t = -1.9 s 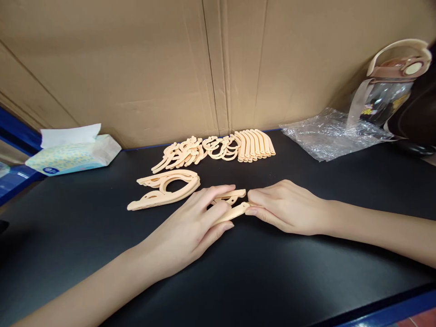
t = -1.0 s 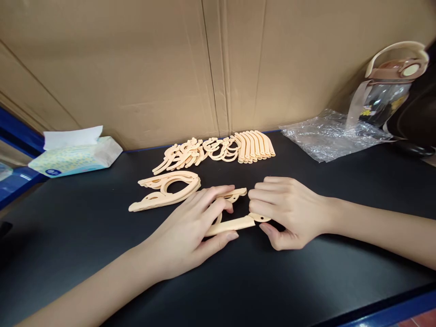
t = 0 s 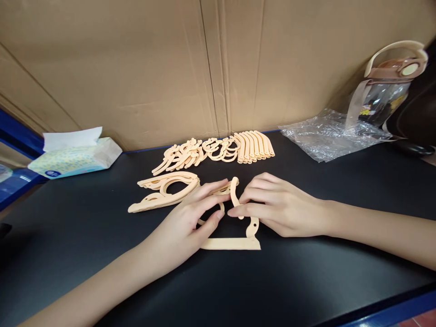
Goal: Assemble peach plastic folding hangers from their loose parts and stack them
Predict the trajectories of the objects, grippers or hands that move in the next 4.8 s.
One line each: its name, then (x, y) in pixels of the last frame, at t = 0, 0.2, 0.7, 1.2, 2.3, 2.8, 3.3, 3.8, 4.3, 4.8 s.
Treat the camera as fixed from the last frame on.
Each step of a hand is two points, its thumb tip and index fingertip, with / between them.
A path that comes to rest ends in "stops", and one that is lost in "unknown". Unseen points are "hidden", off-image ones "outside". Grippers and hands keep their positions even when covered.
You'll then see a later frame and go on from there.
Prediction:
peach folding hanger: (223, 225) (220, 225) (220, 225) (212, 219) (209, 218) (217, 222) (224, 227) (224, 228) (224, 227) (229, 221)
left hand: (223, 211)/(237, 199) (221, 205)/(232, 193) (212, 198)/(221, 190) (197, 191)/(204, 172) (194, 194)/(205, 178) (203, 200)/(219, 187) (210, 210)/(228, 202) (211, 208)/(231, 194) (206, 209)/(230, 195) (210, 211)/(233, 202)
right hand: (252, 210)/(233, 215) (255, 219)/(238, 222) (248, 245)/(242, 215) (247, 243)/(239, 218) (252, 228)/(232, 225) (249, 225)/(230, 210) (247, 222)/(231, 207) (247, 222)/(238, 212) (248, 215)/(237, 207) (252, 199)/(240, 200)

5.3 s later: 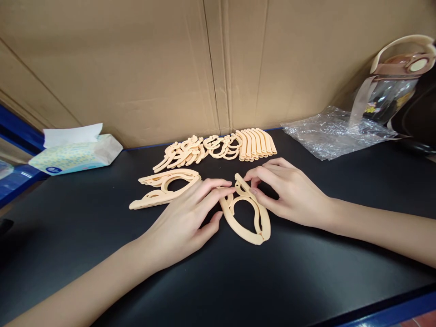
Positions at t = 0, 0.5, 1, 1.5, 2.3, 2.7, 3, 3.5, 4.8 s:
peach folding hanger: (244, 212) (235, 212) (232, 213) (233, 215) (230, 198) (229, 200) (229, 201) (225, 196) (218, 202)
left hand: (218, 209)/(237, 193) (232, 225)/(231, 186) (233, 229)/(232, 187) (234, 232)/(234, 189) (228, 216)/(227, 176) (228, 216)/(228, 175) (224, 214)/(227, 178) (222, 209)/(224, 173) (229, 217)/(227, 175)
right hand: (254, 189)/(248, 185) (248, 235)/(236, 207) (252, 249)/(233, 215) (251, 249)/(233, 211) (252, 186)/(245, 168) (251, 187)/(244, 171) (250, 190)/(244, 171) (249, 184)/(250, 184) (249, 201)/(250, 207)

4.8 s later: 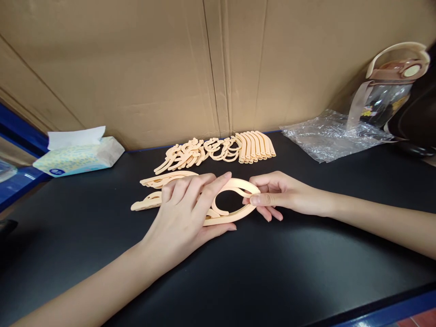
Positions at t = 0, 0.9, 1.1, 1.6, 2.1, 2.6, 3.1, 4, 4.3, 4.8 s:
peach folding hanger: (218, 203) (172, 164) (160, 176) (166, 183) (167, 185) (168, 185) (168, 185) (167, 186) stops
stack of folded peach hangers: (156, 190) (156, 190) (156, 190) (156, 190) (156, 190) (156, 190) (156, 190) (156, 190) (169, 199) (166, 199)
left hand: (228, 218)/(226, 177) (180, 180)/(176, 152) (168, 186)/(169, 160) (176, 191)/(176, 167) (178, 192)/(177, 169) (179, 194)/(178, 169) (177, 198)/(170, 163) (173, 200)/(168, 160) (163, 198)/(159, 159) (156, 198)/(156, 161)
right hand: (248, 202)/(249, 208) (248, 196)/(242, 198) (247, 199)/(243, 202) (247, 201)/(244, 206) stops

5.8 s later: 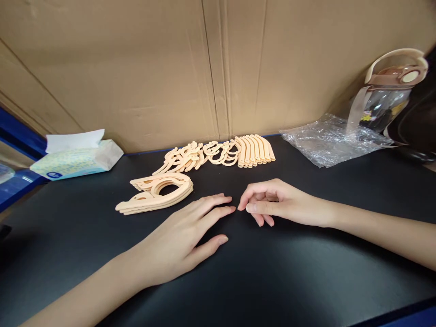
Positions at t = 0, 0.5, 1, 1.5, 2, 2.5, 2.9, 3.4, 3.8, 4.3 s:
pair of curved peach hanger arms: (268, 149) (268, 149) (267, 146) (275, 143) (273, 147) (272, 150) (271, 150) (275, 151) (275, 138) (271, 136)
left hand: (223, 238)/(237, 212) (234, 219)/(242, 203) (233, 217)/(241, 201) (231, 219)/(240, 214) stops
right hand: (243, 210)/(241, 215) (269, 138)/(273, 134) (260, 141)/(265, 136) (266, 137)/(267, 132) (263, 139)/(266, 136) (265, 143)/(267, 137) (262, 141)/(266, 137) (263, 143)/(266, 137) (269, 128)/(269, 125) (264, 126)/(259, 122)

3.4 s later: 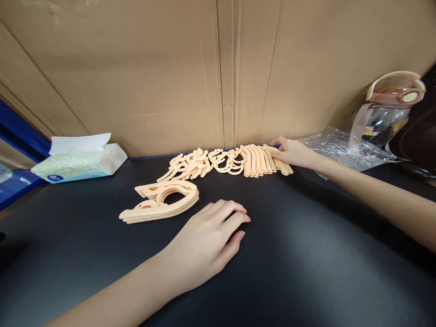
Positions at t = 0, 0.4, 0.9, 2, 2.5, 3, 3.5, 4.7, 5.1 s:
pair of curved peach hanger arms: (282, 162) (283, 148) (280, 147) (261, 213) (260, 210) (257, 208) (254, 205) (251, 200) (249, 200)
left hand: (240, 232)/(250, 226) (240, 232)/(250, 226) (240, 232)/(250, 226) (230, 212)/(232, 215) (230, 213)/(230, 215) (227, 212)/(228, 209) (224, 210)/(230, 205) (227, 209)/(228, 203) (228, 201)/(226, 195)
right hand: (269, 152)/(271, 146) (275, 138)/(275, 135) (272, 136)/(266, 132) (248, 199)/(254, 204) (248, 199)/(248, 202) (247, 215)/(239, 200) (248, 211)/(242, 200) (247, 207)/(245, 198) (249, 200)/(245, 197)

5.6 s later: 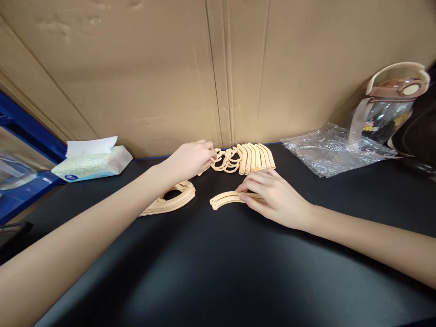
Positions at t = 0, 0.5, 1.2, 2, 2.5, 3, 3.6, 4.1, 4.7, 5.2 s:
peach hanger hook: (214, 158) (216, 158) (216, 151) (231, 246) (228, 237) stops
left hand: (212, 159)/(213, 163) (213, 157)/(211, 164) (216, 161)/(211, 165) (232, 261)/(231, 272) (231, 257)/(233, 261) (231, 257)/(235, 259) (231, 258)/(236, 262) (231, 258)/(236, 262) (211, 213)/(215, 205) (179, 160)/(168, 159)

